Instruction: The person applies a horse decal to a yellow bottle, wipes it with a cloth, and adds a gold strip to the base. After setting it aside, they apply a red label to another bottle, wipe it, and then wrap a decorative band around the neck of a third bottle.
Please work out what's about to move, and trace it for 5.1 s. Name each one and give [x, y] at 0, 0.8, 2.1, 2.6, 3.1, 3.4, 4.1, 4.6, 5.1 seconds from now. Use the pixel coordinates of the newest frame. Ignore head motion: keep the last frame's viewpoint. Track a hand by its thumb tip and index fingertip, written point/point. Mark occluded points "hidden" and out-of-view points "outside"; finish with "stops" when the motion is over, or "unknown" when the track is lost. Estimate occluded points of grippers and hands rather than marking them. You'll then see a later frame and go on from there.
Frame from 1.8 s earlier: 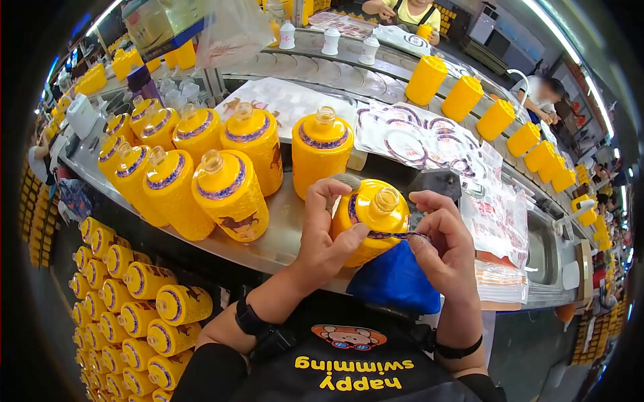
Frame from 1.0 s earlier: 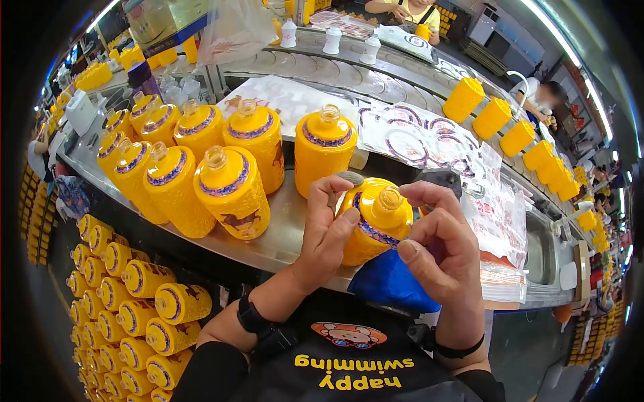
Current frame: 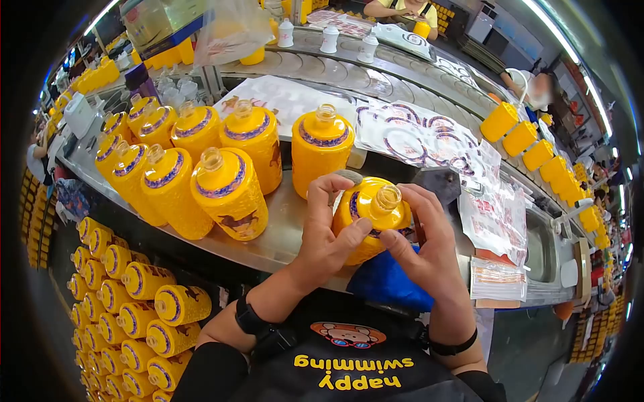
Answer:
left hand: [363, 223]/[346, 182] [365, 226]/[349, 186] [347, 248]/[341, 235] [363, 234]/[343, 201] [373, 230]/[352, 195] [370, 231]/[352, 195] [359, 230]/[333, 190] stops
right hand: [382, 235]/[400, 192] [385, 234]/[398, 192] [399, 230]/[401, 193] [407, 248]/[415, 234] [417, 230]/[426, 185] [397, 227]/[401, 190] [384, 250]/[401, 216] [423, 223]/[428, 218] [386, 237]/[391, 203]

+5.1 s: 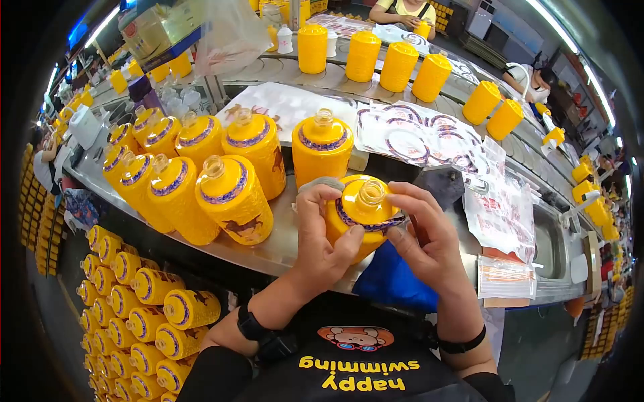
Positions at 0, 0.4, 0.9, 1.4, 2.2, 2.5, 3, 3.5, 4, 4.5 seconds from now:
left hand: [358, 231]/[336, 192] [358, 231]/[338, 192] [356, 231]/[336, 192] [353, 221]/[343, 177] [363, 228]/[349, 184] [358, 223]/[349, 185] [356, 224]/[345, 183] [347, 244]/[346, 230] [342, 207]/[333, 183] [350, 246]/[342, 226]
right hand: [386, 238]/[390, 204] [411, 231]/[415, 224] [375, 233]/[388, 190] [391, 242]/[393, 201] [410, 243]/[404, 224] [434, 220]/[434, 210] [381, 230]/[392, 187] [386, 230]/[392, 186] [384, 228]/[391, 187] [378, 238]/[394, 191]

